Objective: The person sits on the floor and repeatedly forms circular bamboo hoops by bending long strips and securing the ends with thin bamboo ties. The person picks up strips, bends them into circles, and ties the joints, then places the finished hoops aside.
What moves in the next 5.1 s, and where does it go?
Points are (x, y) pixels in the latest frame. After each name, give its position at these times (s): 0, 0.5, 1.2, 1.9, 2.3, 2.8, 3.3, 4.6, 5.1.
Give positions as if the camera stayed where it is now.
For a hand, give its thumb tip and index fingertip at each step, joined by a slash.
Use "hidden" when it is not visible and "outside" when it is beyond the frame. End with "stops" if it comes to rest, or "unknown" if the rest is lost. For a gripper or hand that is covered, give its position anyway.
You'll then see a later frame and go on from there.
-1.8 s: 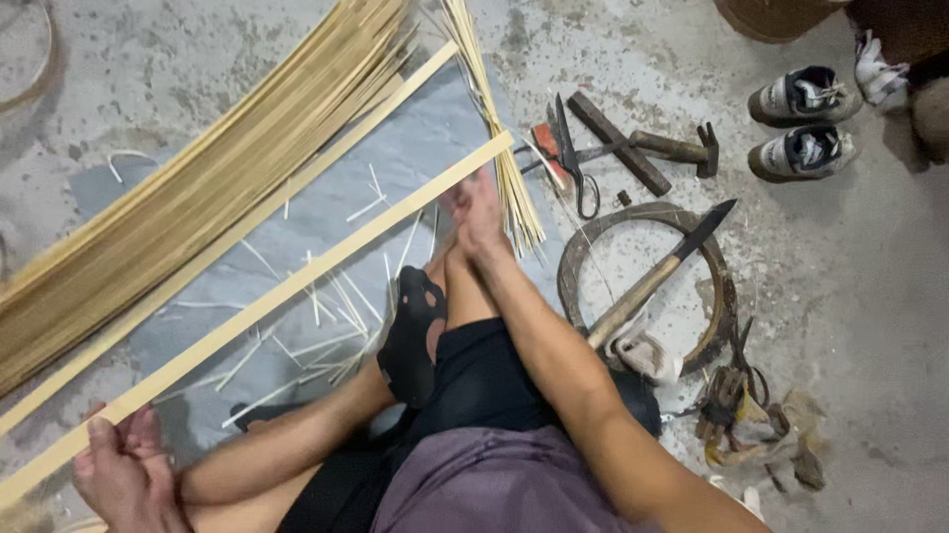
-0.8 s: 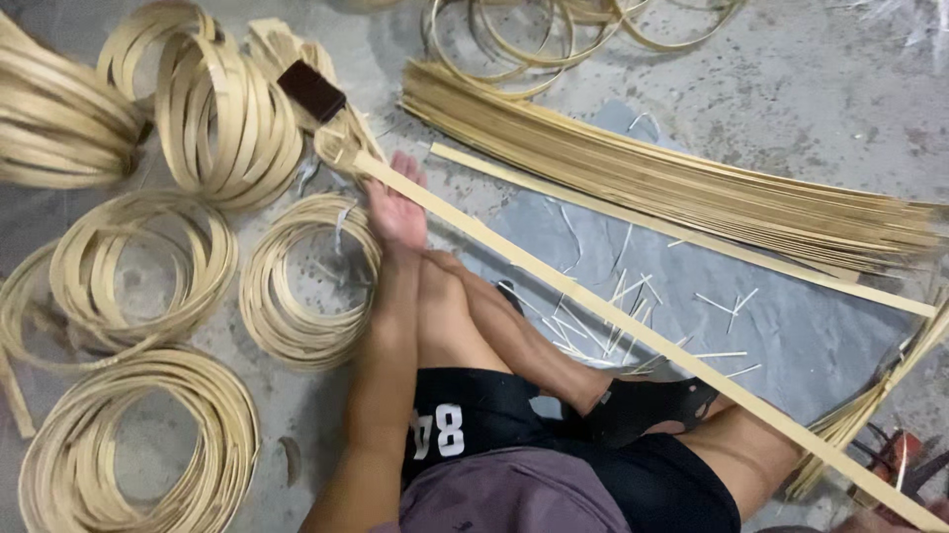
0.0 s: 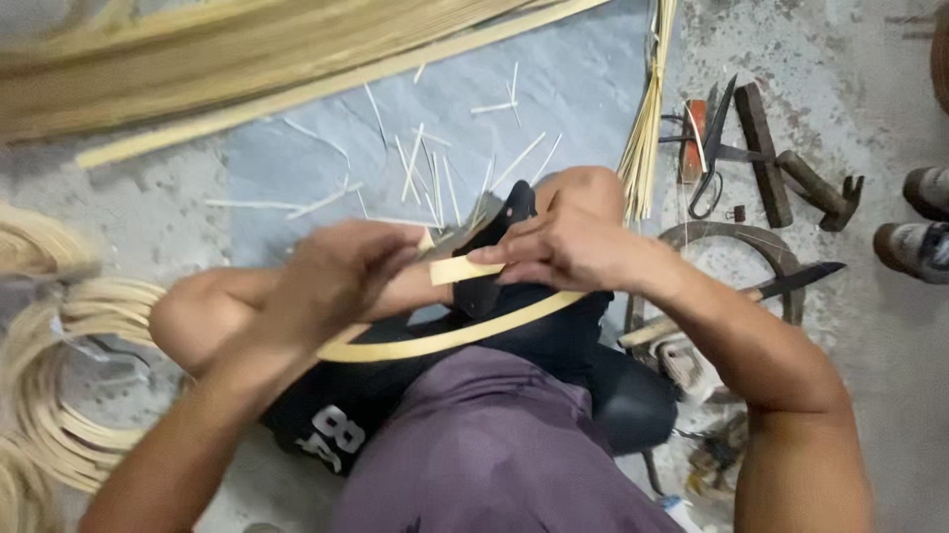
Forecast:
wide flat bamboo strip (hoop): (452, 339) (469, 330) (459, 328) (463, 321) (479, 336) (487, 328) (492, 330) (451, 312) (449, 317)
thin bamboo tie: hidden hidden hidden hidden hidden hidden (644, 263) (461, 272) (425, 285)
left hand: (422, 266)/(415, 247) (445, 288)/(443, 256) (441, 300)/(448, 272) (417, 309)/(439, 269) (407, 296)/(416, 270) (406, 279)/(410, 255) (418, 269)/(420, 253) (425, 299)/(438, 266) (422, 294)/(442, 264)
right hand: (509, 284)/(479, 262) (499, 285)/(482, 262) (499, 293)/(474, 270) (495, 291)/(473, 272) (585, 237)/(577, 230) (644, 226)/(653, 225) (653, 311)/(651, 306) (459, 273)/(454, 261) (483, 285)/(489, 284)

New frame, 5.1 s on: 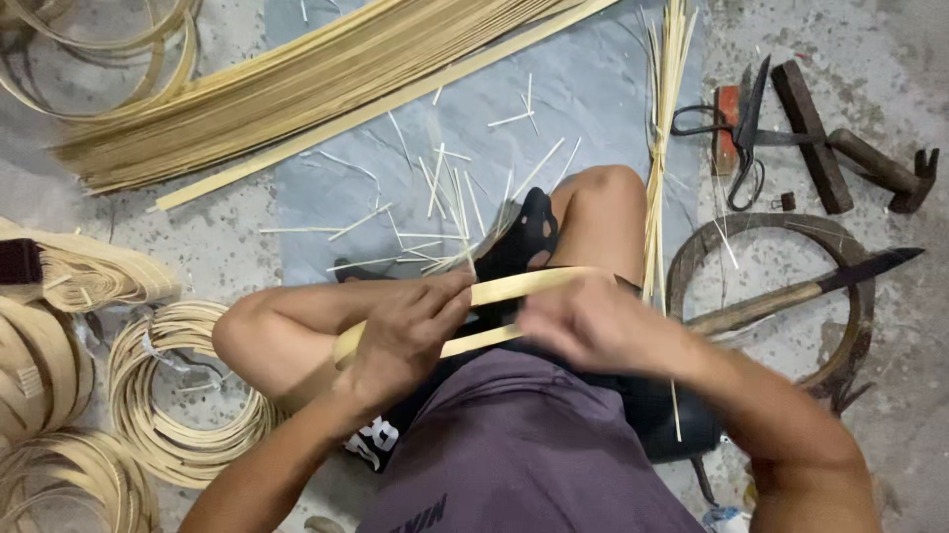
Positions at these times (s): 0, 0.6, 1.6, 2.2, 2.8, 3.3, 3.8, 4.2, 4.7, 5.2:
wide flat bamboo strip (hoop): (477, 341) (493, 326) (495, 339) (499, 340) (503, 347) (457, 366) (497, 331) (470, 403) (394, 190) (390, 182)
thin bamboo tie: (455, 308) (428, 318) (449, 256) (479, 316) (460, 380) (470, 372) (478, 257) (363, 215) (381, 251) (383, 254)
left hand: (451, 318)/(468, 288) (452, 307)/(459, 282) (459, 308)/(461, 276) (466, 314)/(451, 289) (477, 314)/(463, 289) (462, 281)/(477, 265) (453, 287)/(455, 252) (335, 194)/(364, 190) (365, 267)/(360, 238) (365, 276)/(370, 256)
right hand: (512, 306)/(519, 304) (452, 261)/(462, 262) (454, 252)/(458, 256) (438, 265)/(441, 265) (447, 293)/(446, 288) (484, 320)/(456, 303) (462, 230)/(479, 233) (414, 248)/(363, 238) (412, 277)/(426, 293) (411, 272)/(426, 294)

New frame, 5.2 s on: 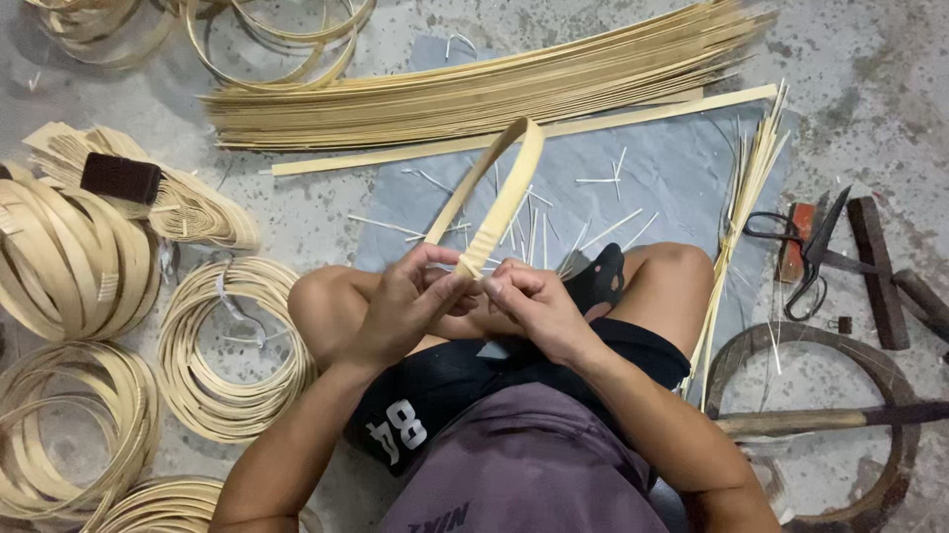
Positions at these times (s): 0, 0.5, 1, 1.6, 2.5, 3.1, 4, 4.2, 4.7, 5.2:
wide flat bamboo strip (hoop): (504, 204) (490, 186) (489, 185) (538, 250) (479, 217) (455, 170) (489, 357) (484, 375) (483, 290) (532, 373)
thin bamboo tie: (473, 264) (463, 262) (464, 261) (488, 291) (495, 338) (506, 253) hidden hidden hidden hidden
left hand: (458, 274)/(462, 262) (450, 273)/(451, 261) (451, 279)/(450, 266) (466, 300)/(461, 288) (496, 334)/(497, 342) (484, 228)/(505, 215) (419, 161)/(414, 168) (422, 134)/(408, 152) (377, 179)/(372, 144) (456, 238)/(453, 190)
right hand: (493, 285)/(497, 310) (489, 289)/(489, 315) (492, 290)/(488, 312) (504, 305)/(493, 294) (486, 288)/(492, 276) (541, 253)/(531, 235) (629, 182)/(618, 146) (602, 246)/(601, 200) (610, 190)/(637, 150) (550, 63)/(596, 61)

